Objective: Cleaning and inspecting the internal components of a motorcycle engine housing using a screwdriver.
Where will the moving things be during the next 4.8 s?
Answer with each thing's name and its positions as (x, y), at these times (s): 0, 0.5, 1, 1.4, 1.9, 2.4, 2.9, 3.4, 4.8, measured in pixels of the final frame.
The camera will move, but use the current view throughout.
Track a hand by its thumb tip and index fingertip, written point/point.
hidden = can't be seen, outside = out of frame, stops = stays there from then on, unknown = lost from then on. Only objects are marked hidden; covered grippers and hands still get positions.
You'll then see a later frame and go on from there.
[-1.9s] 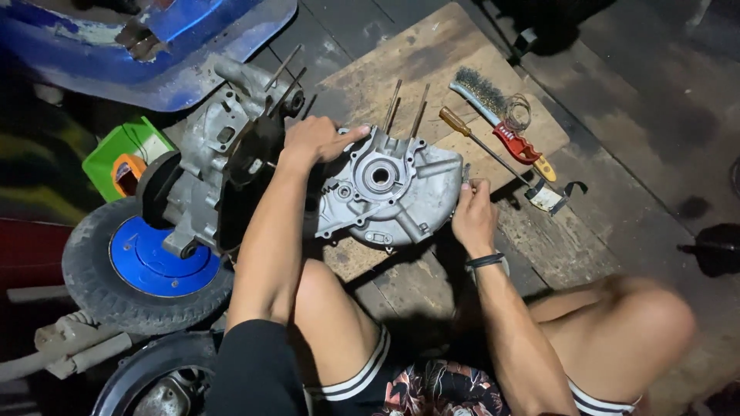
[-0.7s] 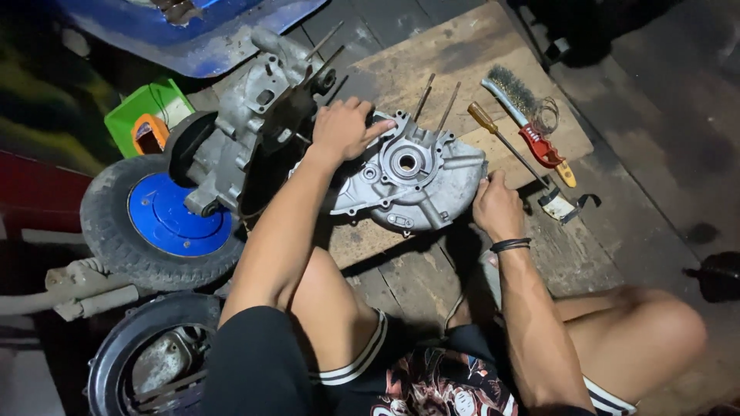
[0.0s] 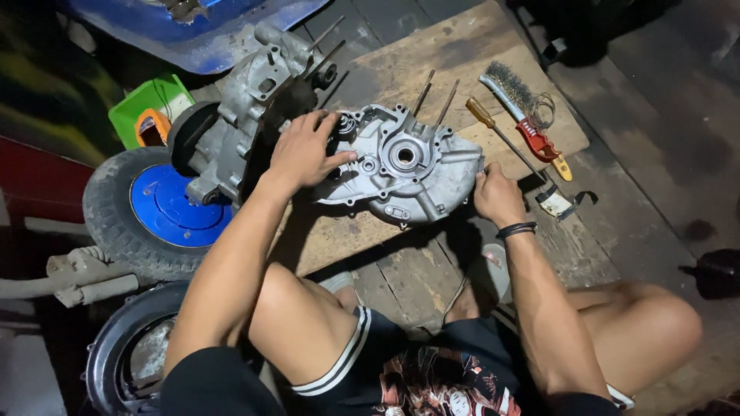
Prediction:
small flat metal scraper blade: (482, 166) hidden hidden hidden hidden (426, 184) (432, 181) (431, 179) (397, 198)
left hand: (354, 154)/(337, 116) (345, 171)/(332, 123) (338, 188)/(331, 127) (337, 191)/(331, 126) (339, 189)/(332, 128) (342, 185)/(333, 128) (345, 181)/(332, 127) (345, 181)/(333, 129) (337, 180)/(333, 138)
right hand: (480, 173)/(486, 177) (467, 168)/(466, 163) (436, 186)/(438, 187) (450, 179)/(450, 177) (431, 183)/(435, 182) (428, 192)/(434, 192) (438, 189)/(442, 189) (439, 187)/(443, 186) (402, 208)/(412, 203)

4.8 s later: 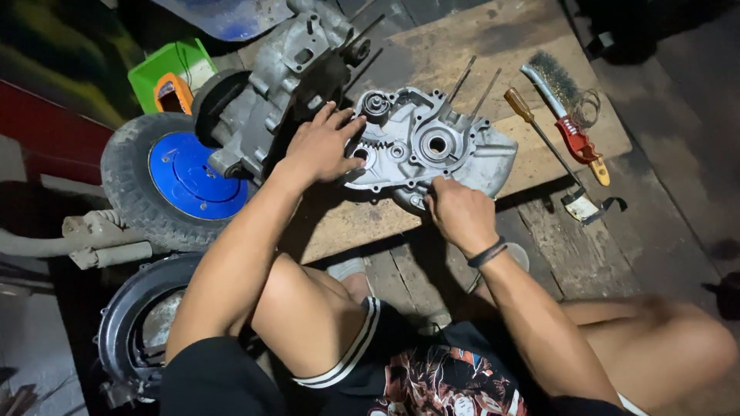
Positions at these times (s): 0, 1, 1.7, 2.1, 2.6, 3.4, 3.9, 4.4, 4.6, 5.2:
small flat metal scraper blade: (424, 188) (429, 187) (422, 185) hidden hidden (525, 111) (510, 115) (510, 107) (509, 105) (454, 115)
left hand: (364, 165)/(362, 120) (364, 167)/(361, 125) (364, 168)/(360, 126) (361, 159)/(358, 123) (343, 143)/(341, 136) (359, 152)/(363, 125) (372, 172)/(366, 148) (367, 172)/(364, 150) (376, 180)/(369, 151) (363, 196)/(364, 159)
right hand: (429, 199)/(439, 195) (431, 203)/(441, 201) (425, 200)/(436, 195) (427, 187)/(438, 181) (535, 108)/(562, 102) (532, 107)/(544, 110) (521, 115)/(522, 115) (523, 115)/(522, 111) (530, 108)/(525, 107) (460, 120)/(471, 115)

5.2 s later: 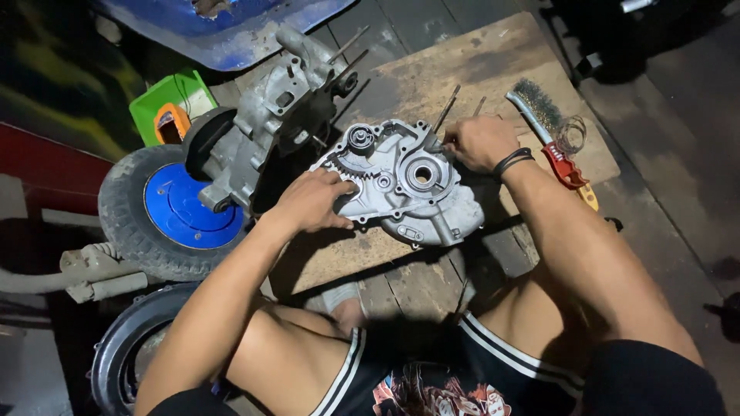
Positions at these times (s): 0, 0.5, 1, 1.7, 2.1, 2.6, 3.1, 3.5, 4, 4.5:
small flat metal scraper blade: (441, 146) hidden hidden hidden hidden hidden (449, 124) (430, 126) hidden hidden
left hand: (352, 228)/(353, 191) (352, 227)/(352, 190) (352, 228)/(352, 190) (352, 228)/(352, 191) (351, 228)/(352, 190) (352, 227)/(352, 190) (304, 195)/(309, 176) (306, 219)/(302, 202) (314, 220)/(309, 195) (313, 221)/(308, 197)
right hand: (446, 150)/(458, 145) (454, 127)/(463, 134) (455, 127)/(458, 136) (455, 115)/(463, 126) (467, 123)/(471, 128) (472, 120)/(477, 126) (465, 114)/(473, 118) (442, 128)/(446, 120) (363, 168)/(371, 157) (363, 158)/(370, 154)

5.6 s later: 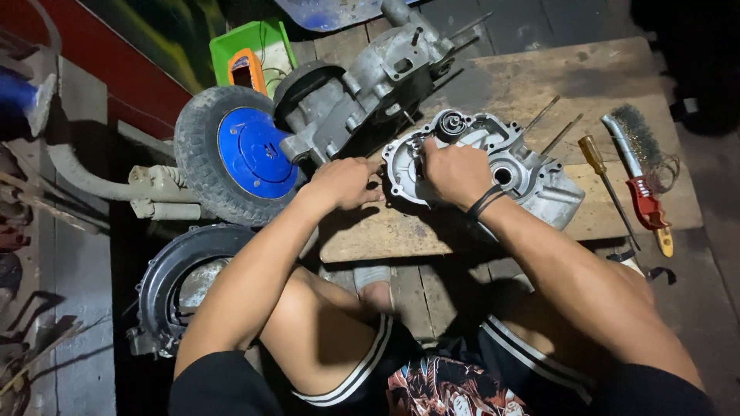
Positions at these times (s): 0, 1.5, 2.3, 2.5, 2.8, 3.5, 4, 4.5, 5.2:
small flat metal scraper blade: hidden (564, 132) (518, 163) (448, 171) (412, 169) (391, 176) (404, 170) (415, 156) (436, 236)
left hand: (383, 196)/(377, 172) (397, 193)/(391, 173) (376, 174)/(376, 162) (374, 182)/(377, 165) stops
right hand: (431, 160)/(434, 155) (562, 138)/(577, 143) (524, 175)/(525, 165) (452, 181)/(450, 173) (411, 182)/(408, 171) (400, 183)/(407, 181) (407, 179)/(410, 172) (412, 168)/(417, 161) (456, 257)/(448, 243)

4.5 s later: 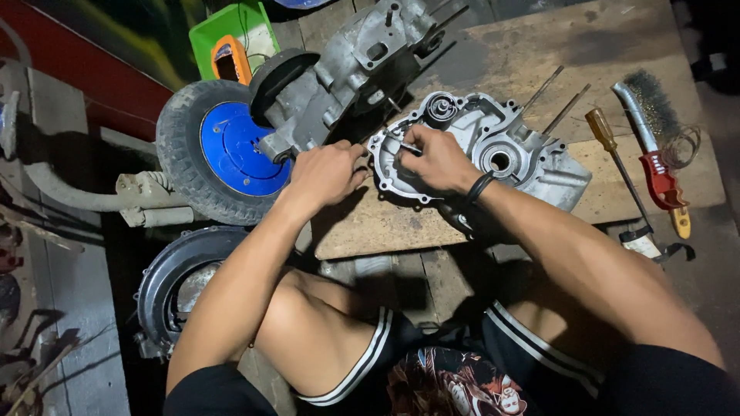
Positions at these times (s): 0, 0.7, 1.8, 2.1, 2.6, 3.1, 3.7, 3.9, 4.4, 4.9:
small flat metal scraper blade: (405, 144) (429, 230) (480, 187) (521, 167) (582, 136) (574, 135) (577, 124) stops
left hand: (363, 175)/(359, 157) (363, 177)/(358, 160) (371, 192)/(376, 163) (379, 202)/(382, 166) (383, 199)/(388, 164) (392, 203)/(390, 165) (393, 200)/(381, 154) (399, 203)/(383, 144) (393, 201)/(378, 151) (391, 202)/(378, 155)
right hand: (402, 157)/(407, 150) (450, 251)/(442, 237) (482, 199)/(487, 201) (526, 169)/(542, 136) (576, 150)/(598, 130) (565, 148)/(611, 176) (573, 131)/(587, 120) (576, 133)/(587, 122) (568, 137)/(580, 124) (574, 140)/(581, 125)

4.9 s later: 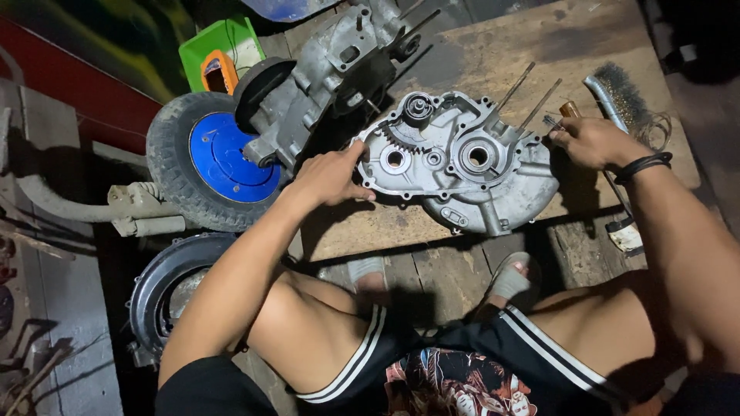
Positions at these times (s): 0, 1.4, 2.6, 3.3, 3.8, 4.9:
silver crankcase half with bearing and toothed gear: (458, 162) (459, 162) (476, 149) (516, 140) (513, 134) (522, 122)
small flat metal scraper blade: (552, 122) (546, 132) (602, 73) (695, 12) (659, 12) (665, 79)
left hand: (375, 201)/(361, 155) (380, 201)/(371, 168) (369, 168)/(376, 161) (410, 209)/(398, 187) (408, 209)/(395, 191) (401, 146)/(411, 143)
right hand: (551, 133)/(559, 119) (547, 142)/(554, 129) (592, 84)/(582, 101) (671, 27)/(648, 31) (641, 20)/(617, 26) (650, 82)/(645, 84)

